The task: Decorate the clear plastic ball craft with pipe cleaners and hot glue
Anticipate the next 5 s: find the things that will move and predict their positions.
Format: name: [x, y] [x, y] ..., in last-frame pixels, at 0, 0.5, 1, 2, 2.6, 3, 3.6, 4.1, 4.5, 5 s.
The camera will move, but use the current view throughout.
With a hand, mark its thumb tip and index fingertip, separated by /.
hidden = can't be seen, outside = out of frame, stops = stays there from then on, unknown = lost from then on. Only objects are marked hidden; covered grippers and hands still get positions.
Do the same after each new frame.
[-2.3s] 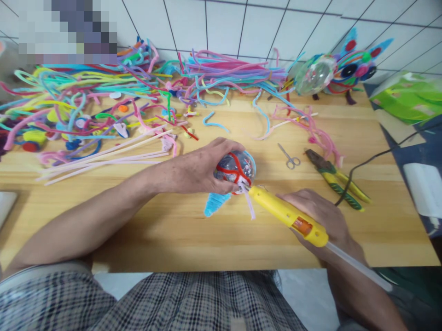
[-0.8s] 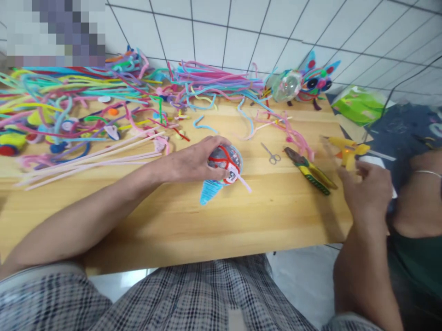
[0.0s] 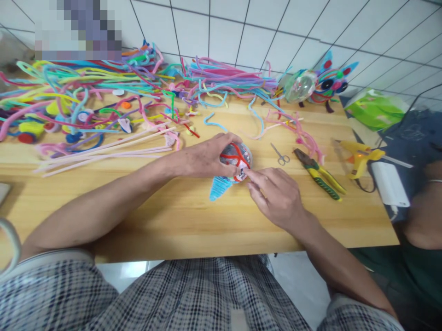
right hand: [253, 180]/[240, 170] [251, 182]/[239, 169] [254, 184]/[238, 167] [254, 183]/[238, 167] [253, 182]/[240, 168] [252, 183]/[239, 168] [263, 177]/[267, 169] [272, 173]/[273, 174] [271, 170]/[274, 173] [274, 169]/[273, 171]

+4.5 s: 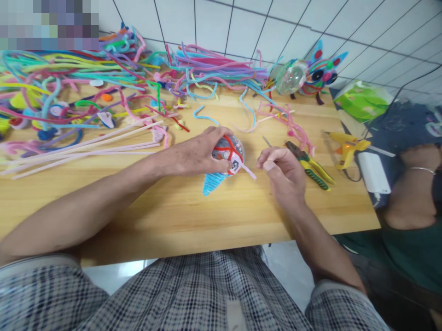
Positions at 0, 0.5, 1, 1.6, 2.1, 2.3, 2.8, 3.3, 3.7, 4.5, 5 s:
small metal scissors: [268, 143] [268, 143] [268, 143] [268, 143] [268, 143] [268, 143] [267, 144] [253, 166] [254, 167] [254, 170] [254, 171]
right hand: [262, 163]/[266, 166] [265, 161]/[265, 164] [260, 164]/[265, 162] [276, 157]/[270, 172] [266, 151]/[269, 151] [282, 121]/[275, 121] [268, 144]/[266, 146] [254, 166]/[244, 167] [248, 166]/[237, 165] stops

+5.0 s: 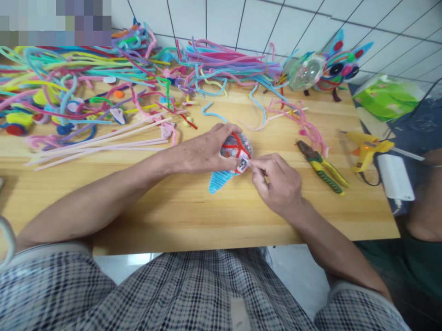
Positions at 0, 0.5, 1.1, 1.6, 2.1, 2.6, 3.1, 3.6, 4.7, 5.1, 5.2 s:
small metal scissors: [262, 171] [262, 170] [262, 171] [263, 171] [266, 168] [277, 142] [270, 151] stops
left hand: [239, 166]/[243, 137] [239, 166]/[243, 138] [241, 164]/[242, 137] [242, 161]/[242, 137] [240, 161]/[241, 136] [239, 160]/[240, 135] [240, 159]/[241, 137] [243, 158]/[240, 136] stops
right hand: [257, 168]/[244, 166] [256, 167]/[244, 166] [256, 166]/[246, 166] [255, 166]/[245, 166] [258, 164]/[251, 165] [276, 137]/[274, 138] [274, 151]/[267, 142] [252, 168]/[243, 161] [248, 170]/[240, 164] stops

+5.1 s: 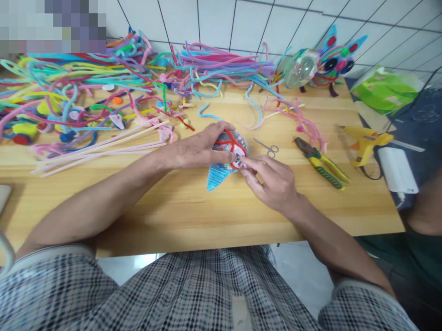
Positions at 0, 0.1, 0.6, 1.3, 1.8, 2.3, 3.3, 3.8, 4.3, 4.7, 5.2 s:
small metal scissors: [268, 148] [268, 148] [268, 148] [268, 148] [262, 145] [259, 149] [248, 161] stops
right hand: [244, 169]/[236, 162] [244, 169]/[236, 163] [244, 168]/[236, 161] [298, 129]/[299, 140] [261, 144]/[263, 147] unknown

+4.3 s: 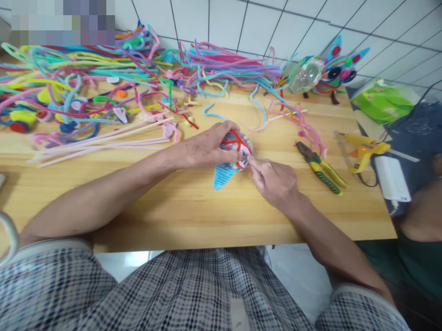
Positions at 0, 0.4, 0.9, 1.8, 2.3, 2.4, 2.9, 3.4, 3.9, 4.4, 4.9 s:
small metal scissors: [252, 162] [253, 160] [253, 160] [279, 143] [272, 152] [275, 152] [275, 152] [275, 152] [275, 152] [272, 155] [275, 146]
right hand: [254, 164]/[243, 161] [255, 163]/[243, 161] [254, 163]/[244, 161] [278, 143]/[273, 139] [270, 148]/[264, 144] [269, 157]/[260, 146] [254, 163]/[243, 159] [254, 164]/[243, 157] [254, 162]/[243, 154] [275, 151]/[275, 151] [273, 148]/[273, 146]

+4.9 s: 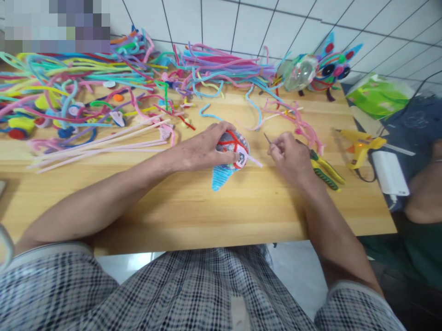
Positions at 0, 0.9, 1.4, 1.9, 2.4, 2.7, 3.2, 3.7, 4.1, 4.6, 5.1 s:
small metal scissors: [271, 144] [261, 163] stops
right hand: [270, 146]/[270, 145] [255, 162]/[246, 162] stops

